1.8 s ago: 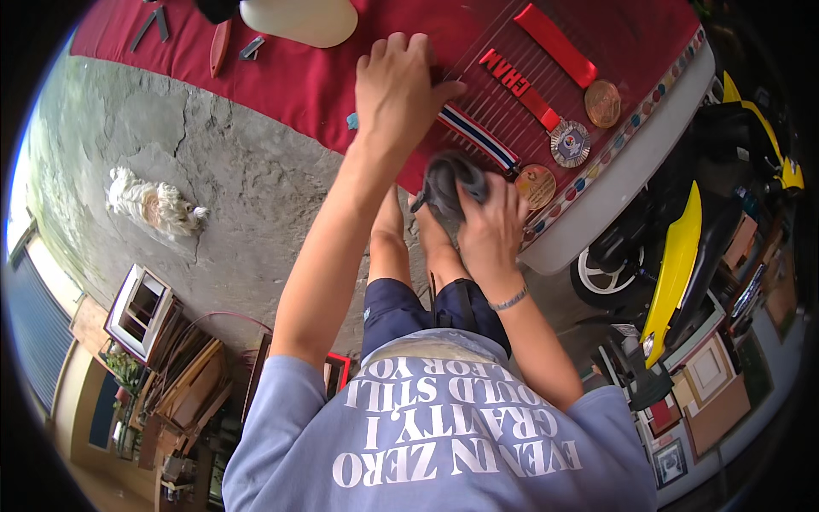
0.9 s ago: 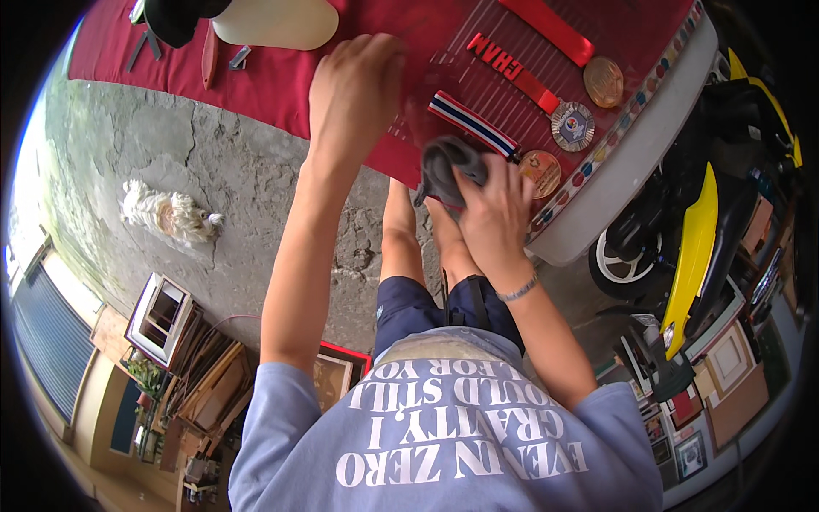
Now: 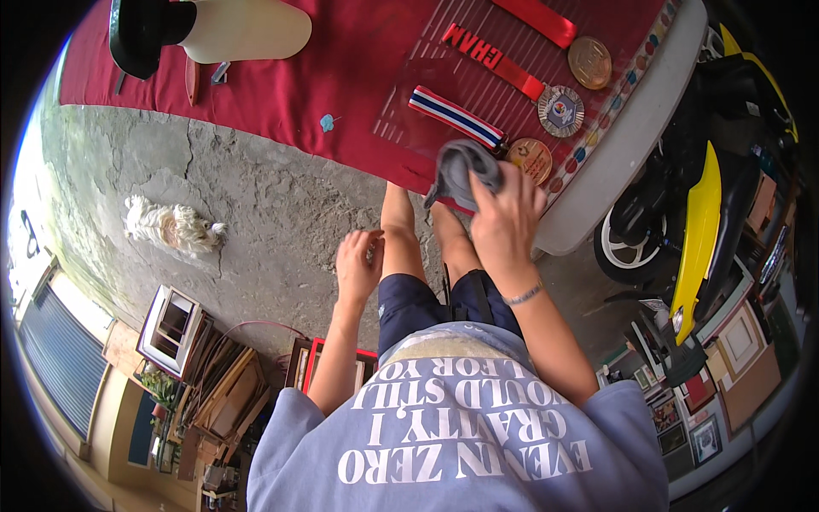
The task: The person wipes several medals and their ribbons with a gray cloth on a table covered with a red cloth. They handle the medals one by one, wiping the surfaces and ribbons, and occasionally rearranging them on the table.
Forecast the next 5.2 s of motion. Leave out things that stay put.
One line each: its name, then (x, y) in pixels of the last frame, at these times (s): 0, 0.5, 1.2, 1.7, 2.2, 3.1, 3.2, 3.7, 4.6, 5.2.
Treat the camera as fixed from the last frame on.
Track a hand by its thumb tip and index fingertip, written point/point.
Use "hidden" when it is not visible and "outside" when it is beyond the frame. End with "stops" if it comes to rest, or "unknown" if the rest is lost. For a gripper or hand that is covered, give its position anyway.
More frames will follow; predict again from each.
gray wiping cloth: (466, 174) (498, 210) (473, 184) (474, 187) (529, 203) (488, 203) (524, 210) (531, 208) (537, 199) (529, 203)
left hand: (379, 241)/(379, 233) (393, 263)/(388, 256) (407, 263)/(375, 248) (406, 263)/(374, 250) (402, 261)/(370, 249) stops
right hand: (481, 193)/(471, 170) (511, 231)/(507, 210) (488, 208)/(476, 188) (488, 209)/(478, 192) (544, 213)/(533, 196) (505, 219)/(497, 208) (539, 223)/(527, 209) (549, 219)/(542, 207) (553, 202)/(542, 196) (552, 216)/(540, 200)

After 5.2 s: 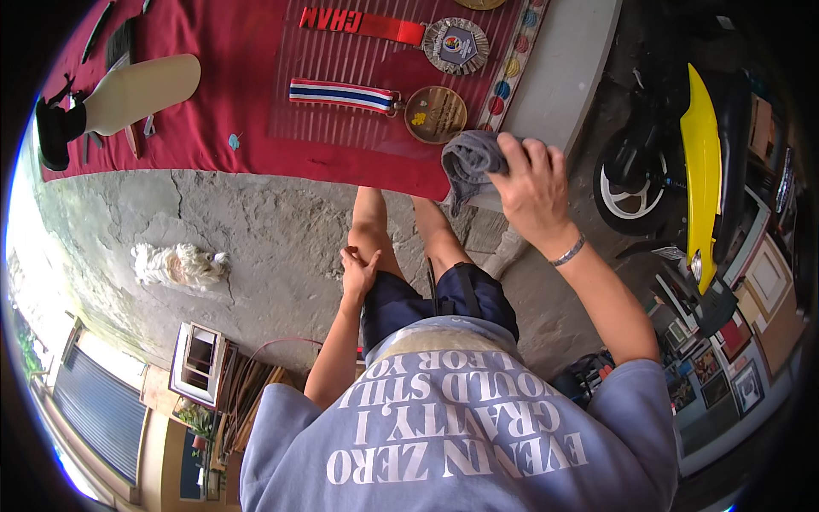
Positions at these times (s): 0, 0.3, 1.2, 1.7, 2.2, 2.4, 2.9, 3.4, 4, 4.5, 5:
gray wiping cloth: (472, 164) (477, 157) (487, 126) (482, 141) (429, 177) (480, 155) (424, 98) (459, 147) (387, 159) (439, 178) (478, 169)
right hand: (503, 172)/(484, 158) (503, 162)/(492, 153) (508, 130)/(497, 122) (506, 154)/(493, 145) (451, 192)/(448, 184) (508, 170)/(490, 152) (466, 103)/(428, 79) (474, 173)/(473, 160) (398, 185)/(393, 166) (455, 202)/(450, 182) (494, 199)/(489, 147)

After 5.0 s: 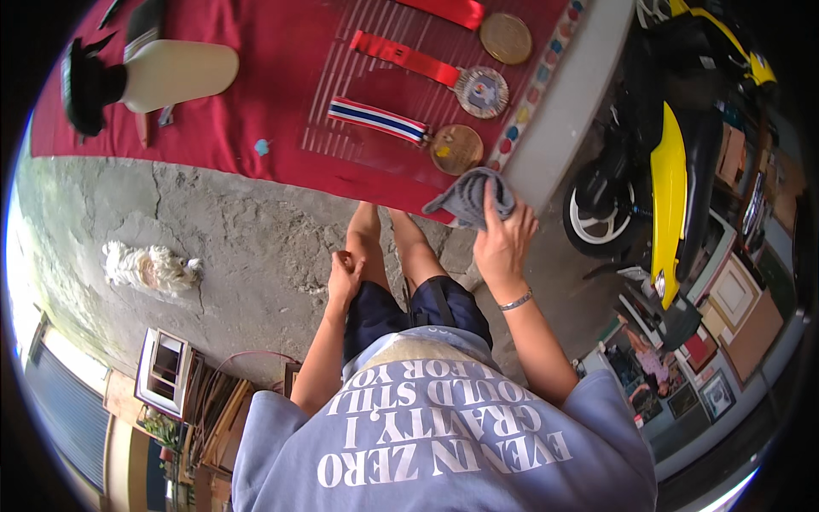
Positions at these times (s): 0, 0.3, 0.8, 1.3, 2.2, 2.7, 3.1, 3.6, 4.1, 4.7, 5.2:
gray wiping cloth: (475, 197) (508, 168) (532, 156) (516, 144) (485, 153) (497, 149) (460, 139) (437, 128) (517, 97) (503, 149) (524, 93)
left hand: (364, 258)/(346, 252) (360, 259)/(346, 256) (388, 254)/(372, 250) (411, 243)/(381, 243) (473, 227)/(456, 222) (459, 232)/(450, 233) (457, 232)/(447, 233) (457, 233)/(447, 234) (459, 230)/(445, 230) stops
right hand: (485, 224)/(488, 179) (506, 185)/(520, 146) (524, 170)/(536, 139) (531, 168)/(509, 129) (516, 158)/(490, 148) (531, 159)/(490, 137) (499, 153)/(459, 128) (466, 150)/(431, 112) (540, 118)/(508, 83) (537, 158)/(507, 128) (550, 116)/(523, 96)

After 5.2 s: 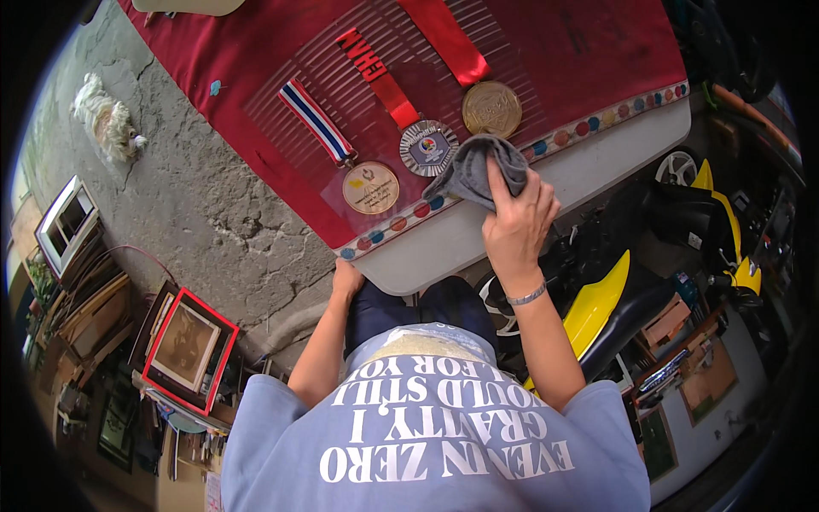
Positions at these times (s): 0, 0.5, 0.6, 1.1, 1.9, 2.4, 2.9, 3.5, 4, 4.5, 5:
gray wiping cloth: (484, 170) (413, 203) (415, 204) (481, 168) (514, 152) (514, 143) (518, 150) (493, 38) (486, 51) outside (329, 16)
left hand: (368, 255)/(360, 246) (370, 259)/(363, 241) (369, 261)/(362, 242) (366, 261)/(358, 245) (367, 260)/(361, 244) (365, 259)/(360, 245) (363, 251)/(358, 241) (332, 243)/(326, 240) (321, 267)/(312, 262) (444, 238)/(420, 219) (434, 208)/(441, 200)
right hand: (495, 205)/(481, 172) (418, 227)/(429, 219) (425, 224)/(430, 212) (508, 190)/(488, 160) (537, 178)/(518, 141) (539, 170)/(519, 135) (538, 182)/(523, 140) (512, 49)/(479, 24) (522, 53)/(481, 43) outside (370, 4)/(325, 11)

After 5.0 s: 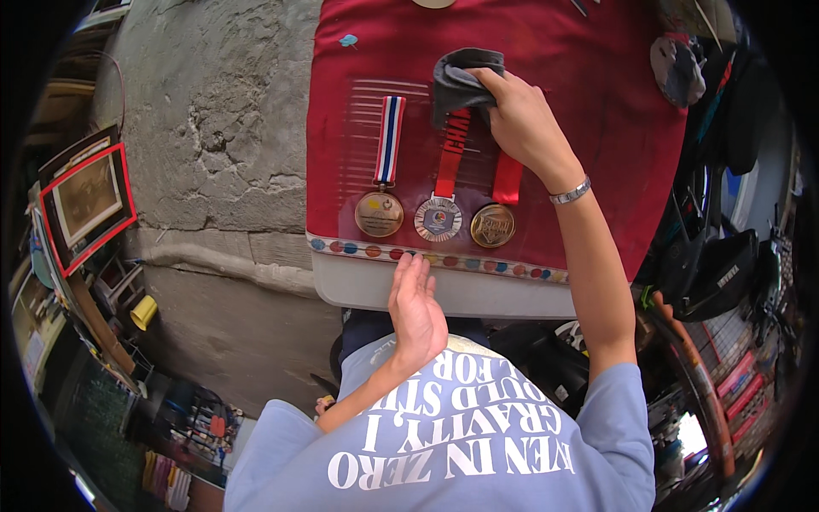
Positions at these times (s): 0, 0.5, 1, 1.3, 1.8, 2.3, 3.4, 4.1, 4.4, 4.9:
gray wiping cloth: (466, 81) (482, 84) (491, 94) (506, 106) (612, 130) (664, 178) (609, 232) (594, 292) (585, 295) (552, 276)
clear pane with three mounted medals: (449, 164) (462, 164) (465, 178) (471, 188) (522, 196) (566, 207) (537, 210) (508, 276) (501, 283) (512, 219)
left hand: (410, 258)/(408, 252) (418, 260)/(412, 250) (427, 261)/(414, 244) (430, 263)/(416, 247) (450, 247)/(440, 232) (459, 234)/(453, 231) (405, 209)/(401, 203) (403, 278)/(406, 275) (400, 287)/(405, 283) (464, 130)/(455, 125)
right hand: (495, 100)/(467, 75) (502, 96)/(483, 71) (514, 116)/(491, 77) (540, 135)/(499, 87) (616, 150)/(618, 113) (657, 196)/(672, 166) (608, 231)/(625, 218) (587, 282)/(586, 262) (575, 279)/(570, 265) (559, 276)/(569, 257)

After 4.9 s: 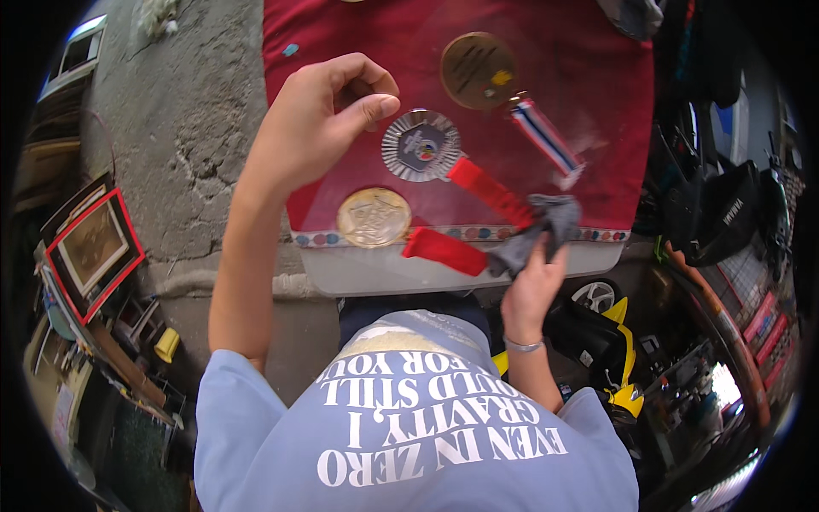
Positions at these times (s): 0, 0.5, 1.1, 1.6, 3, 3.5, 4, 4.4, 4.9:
gray wiping cloth: (537, 233) (488, 227) (496, 206) (489, 189) (516, 189) (497, 207) (492, 193) (494, 196) (493, 236)
clear pane with three mounted medals: (473, 179) (430, 154) (428, 151) (422, 152) stops
left hand: (395, 103)/(388, 101) (388, 81)/(381, 82) (384, 79)/(376, 79) (381, 80)/(372, 81) (382, 82)/(371, 84) (382, 83)/(372, 83) (379, 83)/(368, 83) (382, 84)/(371, 84) (375, 81)/(362, 75)
right hand: (544, 232)/(552, 211) (493, 231)/(494, 213) (509, 224)/(498, 191) (504, 216)/(495, 178) (531, 203)/(516, 174) (513, 218)/(495, 196) (504, 219)/(490, 185) (506, 218)/(495, 182) (506, 257)/(490, 225)

